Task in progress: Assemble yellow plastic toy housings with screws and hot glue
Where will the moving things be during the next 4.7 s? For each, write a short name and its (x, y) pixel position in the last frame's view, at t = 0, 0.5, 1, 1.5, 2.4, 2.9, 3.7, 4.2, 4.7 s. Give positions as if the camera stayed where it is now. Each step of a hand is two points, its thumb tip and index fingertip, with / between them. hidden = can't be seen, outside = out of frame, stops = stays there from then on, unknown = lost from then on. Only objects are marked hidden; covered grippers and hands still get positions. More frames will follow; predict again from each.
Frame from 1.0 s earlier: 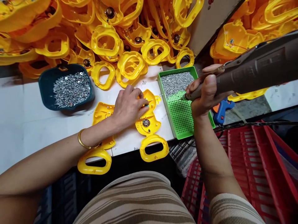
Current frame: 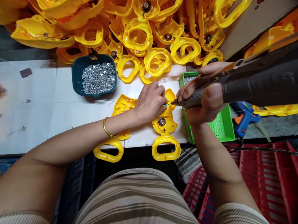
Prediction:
electric screwdriver: (244, 84) (238, 80) (259, 79) (291, 77) (251, 136) (250, 167) hidden (198, 179) (204, 175)
yellow toy housing with handle: (117, 126) (117, 126) (117, 126) (117, 126) (132, 122) (128, 123) stops
left hand: (166, 104)/(164, 103) (166, 104)/(163, 104) (166, 102)/(165, 99) (166, 103)/(165, 102) (140, 136)/(141, 110) (103, 85)/(101, 81) (156, 142)/(155, 136) (154, 139)/(155, 135) (156, 138)/(158, 136)
right hand: (210, 85)/(204, 73) (201, 83)/(196, 72) unknown

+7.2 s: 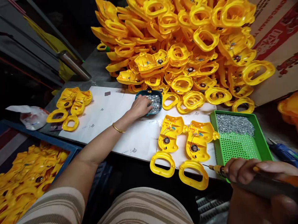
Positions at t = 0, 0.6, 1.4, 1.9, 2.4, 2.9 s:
electric screwdriver: (263, 185) outside (256, 187) (245, 182) (251, 179) (243, 163)
left hand: (152, 106)/(152, 106) (156, 110)/(158, 109) (184, 164)/(189, 157) (183, 163)/(190, 155) (185, 168)/(187, 159) (191, 187)/(195, 167)
right hand: (285, 196)/(259, 168) (268, 192)/(251, 166) outside/(256, 169) (282, 193)/(235, 161) (258, 172)/(241, 153) (224, 157)/(220, 145)

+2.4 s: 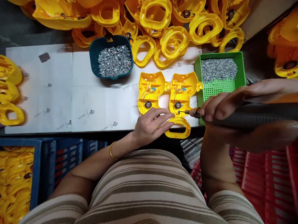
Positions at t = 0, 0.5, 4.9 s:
electric screwdriver: (251, 114) (242, 99) hidden
yellow toy housing with handle: (180, 105) (180, 104) (173, 101)
left hand: (173, 124)/(175, 115) (180, 137)/(183, 121) (160, 115)/(163, 118)
right hand: (274, 101)/(241, 88) (219, 98)/(214, 86) unknown

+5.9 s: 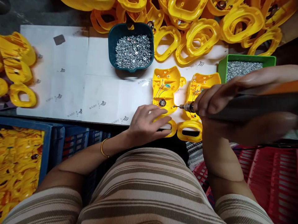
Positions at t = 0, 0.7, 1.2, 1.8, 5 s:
electric screwdriver: (249, 107) (234, 94) (267, 88) (266, 117) (242, 106)
yellow toy housing with handle: (164, 103) (166, 102) (172, 104) stops
left hand: (171, 130)/(170, 118) (168, 138)/(172, 122) (176, 143)/(179, 126) (147, 56)/(149, 54) (164, 114)/(158, 98)

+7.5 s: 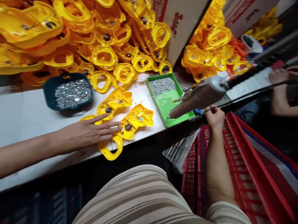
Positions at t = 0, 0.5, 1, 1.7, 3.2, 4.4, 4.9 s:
blue hot glue gun: hidden hidden (206, 144) (167, 125) (165, 125) (159, 105) (156, 104)
yellow toy housing with handle: (129, 128) (121, 126) (118, 129) hidden (115, 129) (118, 130) (118, 130)
left hand: (104, 134)/(119, 139) (124, 127)/(123, 105) (140, 134)/(137, 109) unknown

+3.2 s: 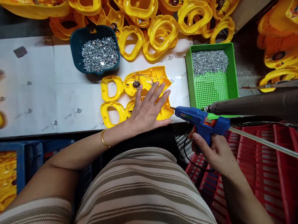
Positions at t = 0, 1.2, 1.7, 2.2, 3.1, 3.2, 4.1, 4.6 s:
blue hot glue gun: (201, 122) (199, 94) (196, 91) (197, 91) outside outside (245, 81) (245, 81)
left hand: (172, 119)/(170, 91) (168, 90)/(163, 61) (171, 89)/(163, 62) (169, 90)/(164, 62) (170, 92)/(165, 64) (170, 89)/(166, 61) (154, 118)/(142, 93) (151, 116)/(144, 102)
right hand: (191, 133)/(193, 144) (187, 103)/(182, 105) (184, 102)/(180, 108) (186, 101)/(183, 110) outside/(296, 161) outside/(275, 145) (191, 122)/(184, 116) (178, 93)/(177, 90)

